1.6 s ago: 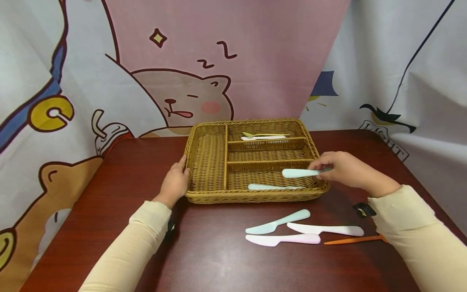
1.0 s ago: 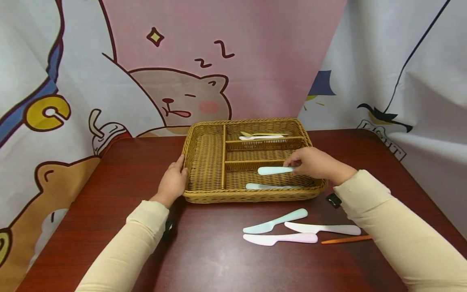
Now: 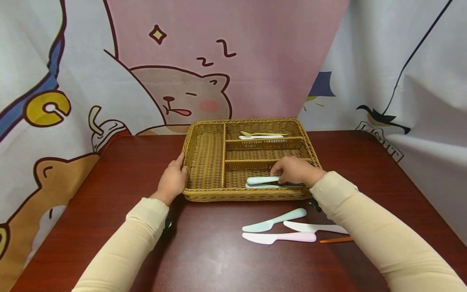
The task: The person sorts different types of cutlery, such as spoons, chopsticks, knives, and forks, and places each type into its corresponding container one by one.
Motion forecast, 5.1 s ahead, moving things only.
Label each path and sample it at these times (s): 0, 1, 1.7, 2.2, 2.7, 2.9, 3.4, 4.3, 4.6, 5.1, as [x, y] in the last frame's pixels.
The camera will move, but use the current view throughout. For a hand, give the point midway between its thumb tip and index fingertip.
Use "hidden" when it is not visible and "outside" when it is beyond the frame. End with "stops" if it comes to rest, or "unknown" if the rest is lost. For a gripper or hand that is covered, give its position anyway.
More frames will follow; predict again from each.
right hand: [281, 181] [281, 180] [287, 172] [300, 174] [314, 181] [320, 186] [336, 197] [354, 225] [356, 232] [359, 239]

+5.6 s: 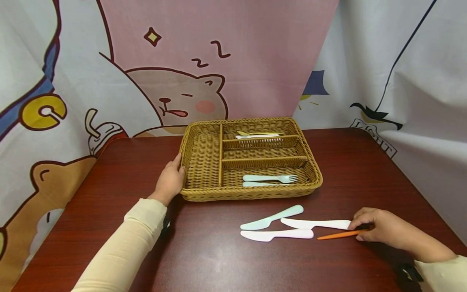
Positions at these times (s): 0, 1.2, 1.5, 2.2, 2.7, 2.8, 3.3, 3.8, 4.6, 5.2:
orange plastic fork: [352, 233] [353, 227] [353, 217] [337, 196] [321, 184] [317, 180] [296, 172] [285, 169] [273, 171] [269, 175]
right hand: [359, 238] [361, 231] [359, 222] [344, 199] [326, 185] [322, 183] [304, 173] [292, 170] [279, 171] [273, 176]

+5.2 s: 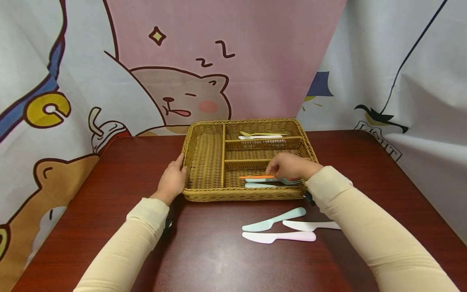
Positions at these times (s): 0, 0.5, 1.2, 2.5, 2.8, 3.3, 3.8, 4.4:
right hand: [275, 178] [274, 181] [274, 179] [287, 198] [284, 212] [286, 227] [283, 238] [286, 240]

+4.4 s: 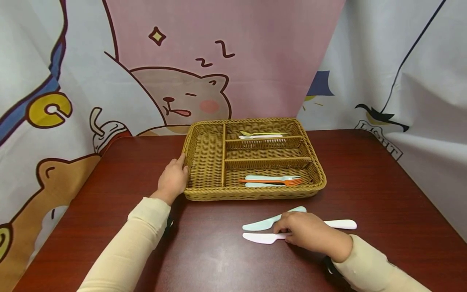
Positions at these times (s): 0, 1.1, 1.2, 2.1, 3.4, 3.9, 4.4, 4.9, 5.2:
pale pink plastic knife: [279, 236] [273, 232] [271, 230] [243, 206] [209, 166] [203, 155] [201, 150] [199, 153] [198, 155]
right hand: [286, 240] [280, 236] [277, 233] [249, 209] [211, 169] [206, 156] [204, 150] [202, 153] [201, 155]

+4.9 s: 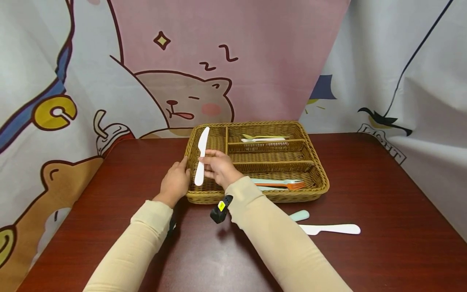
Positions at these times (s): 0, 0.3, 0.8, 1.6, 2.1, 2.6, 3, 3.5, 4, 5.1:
pale pink plastic knife: [202, 156] [201, 157] [199, 162] [198, 168] [198, 170] stops
right hand: [205, 156] [204, 157] [202, 162] [202, 169] [202, 171] [203, 172] [202, 166] [202, 162] [205, 161] [240, 176]

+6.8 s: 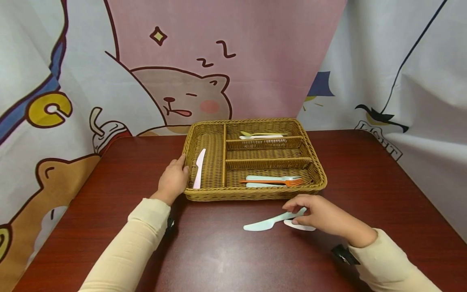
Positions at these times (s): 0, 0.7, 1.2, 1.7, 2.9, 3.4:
white plastic knife: [306, 227] [306, 227] [306, 227] [321, 224] [320, 227] [310, 215]
right hand: [293, 217] [312, 223] [320, 225] [327, 226] [327, 231] [316, 219]

